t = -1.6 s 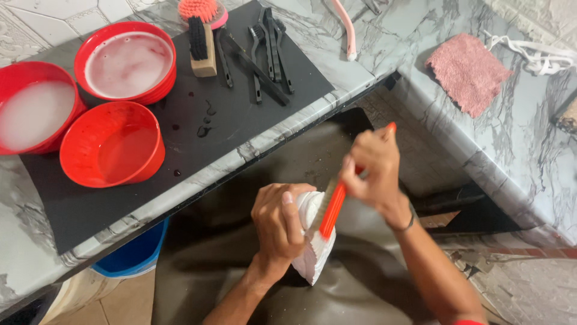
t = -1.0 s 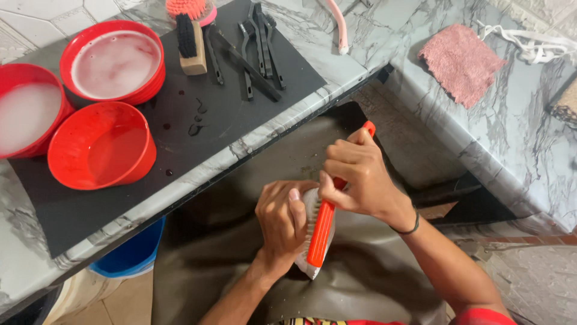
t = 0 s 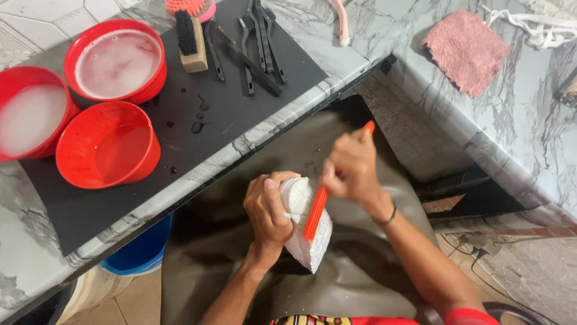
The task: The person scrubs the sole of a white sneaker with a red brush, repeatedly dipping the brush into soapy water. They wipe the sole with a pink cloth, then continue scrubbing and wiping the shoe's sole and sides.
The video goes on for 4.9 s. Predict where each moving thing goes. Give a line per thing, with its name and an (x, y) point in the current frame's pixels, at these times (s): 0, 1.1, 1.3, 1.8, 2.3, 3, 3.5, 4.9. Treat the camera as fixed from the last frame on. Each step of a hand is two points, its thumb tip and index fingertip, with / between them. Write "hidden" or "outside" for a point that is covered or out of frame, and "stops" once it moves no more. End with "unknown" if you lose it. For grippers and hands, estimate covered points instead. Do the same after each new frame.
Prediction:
white sneaker: (307, 224) (285, 236) (290, 232) (297, 249) (292, 225) (281, 234) (285, 237) (291, 238)
red long-handled brush: (333, 181) (299, 42) stops
pink cloth: (467, 51) (467, 51) (447, 34) (273, 192) (300, 231) (278, 223) (297, 235) (316, 220)
left hand: (267, 189)/(299, 186) (255, 175)/(294, 191) (259, 173)/(298, 187) (287, 189)/(295, 176) (266, 175)/(302, 187) (249, 178)/(287, 189) (252, 182)/(289, 187) (256, 185)/(293, 191)
right hand: (326, 166)/(342, 179) (407, 46)/(444, 14) (460, 44)/(463, 48) (274, 213)/(258, 187) (294, 270)/(282, 257) (283, 248)/(276, 239) (294, 225)/(286, 219) (311, 212)/(306, 207)

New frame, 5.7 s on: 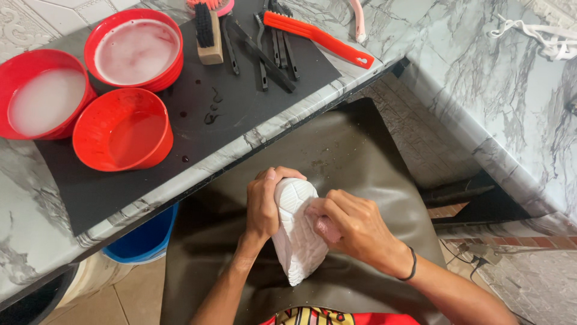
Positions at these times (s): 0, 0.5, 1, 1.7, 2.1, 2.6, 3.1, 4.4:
white sneaker: (298, 231) (295, 236) (296, 233) (294, 224) (287, 227) (292, 224) (286, 225) (295, 227)
red long-handled brush: (319, 37) (319, 37) (319, 37) (319, 37) (319, 37) (319, 37) (319, 37) (162, 23)
pink cloth: (325, 226) (310, 221) (303, 194) (300, 215) (331, 195) (351, 178) (334, 221) (441, 46)
left hand: (269, 178)/(305, 187) (271, 181)/(307, 190) (268, 180)/(299, 184) (265, 172)/(297, 185) (244, 171)/(284, 179) (256, 172)/(291, 178) (263, 179)/(282, 175) (278, 173)/(304, 179)
right hand: (320, 216)/(316, 216) (301, 211)/(299, 206) (289, 186)/(289, 176) (299, 248)/(282, 243) (332, 203)/(321, 199) (347, 174)/(344, 160) (343, 230)/(325, 227) (187, 33)/(176, 27)

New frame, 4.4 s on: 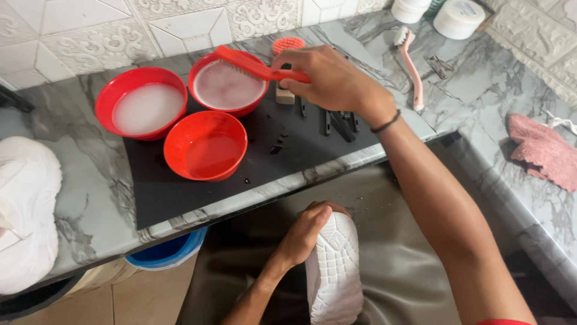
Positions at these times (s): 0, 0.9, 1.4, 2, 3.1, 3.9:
white sneaker: (334, 269) (328, 261) (328, 263) (332, 257) (329, 259) (324, 263)
red long-handled brush: (275, 74) (251, 58) (176, 94) (149, 84) (228, 138) (350, 152)
left hand: (328, 213)/(349, 224) (324, 212)/(344, 220) (313, 200)/(347, 221) (322, 207)/(338, 212) (324, 208)/(324, 216) (303, 203)/(315, 212)
right hand: (285, 82)/(276, 76) (259, 69)/(259, 59) (181, 103)/(181, 95) (179, 92)/(175, 82) (247, 145)/(249, 140) (363, 168)/(348, 148)

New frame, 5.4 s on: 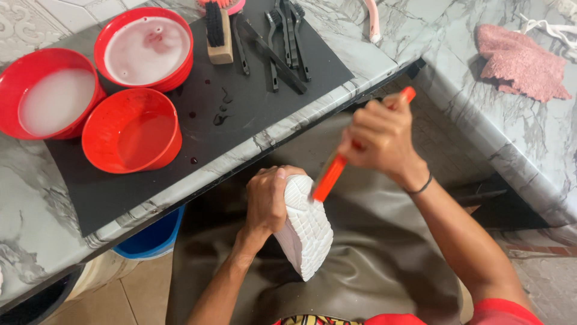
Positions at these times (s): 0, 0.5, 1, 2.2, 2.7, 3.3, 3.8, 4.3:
white sneaker: (305, 227) (303, 226) (298, 223) (315, 193) (321, 200) (324, 216) (316, 234) (314, 233)
red long-handled brush: (358, 146) (340, 153) (322, 158) (354, 187) (365, 171) (363, 168) (346, 181) (340, 185)
left hand: (281, 177)/(307, 184) (275, 176)/(303, 183) (264, 177)/(295, 185) (255, 174)/(310, 160) (266, 182)/(319, 168) (286, 180)/(327, 183) (290, 188)/(322, 198) (291, 185)/(318, 199)
right hand: (342, 142)/(359, 157) (326, 152)/(343, 164) (306, 166)/(329, 169) (351, 157)/(372, 175) (359, 145)/(379, 162) (344, 165)/(366, 179) (329, 178)/(351, 189) (318, 185)/(344, 193)

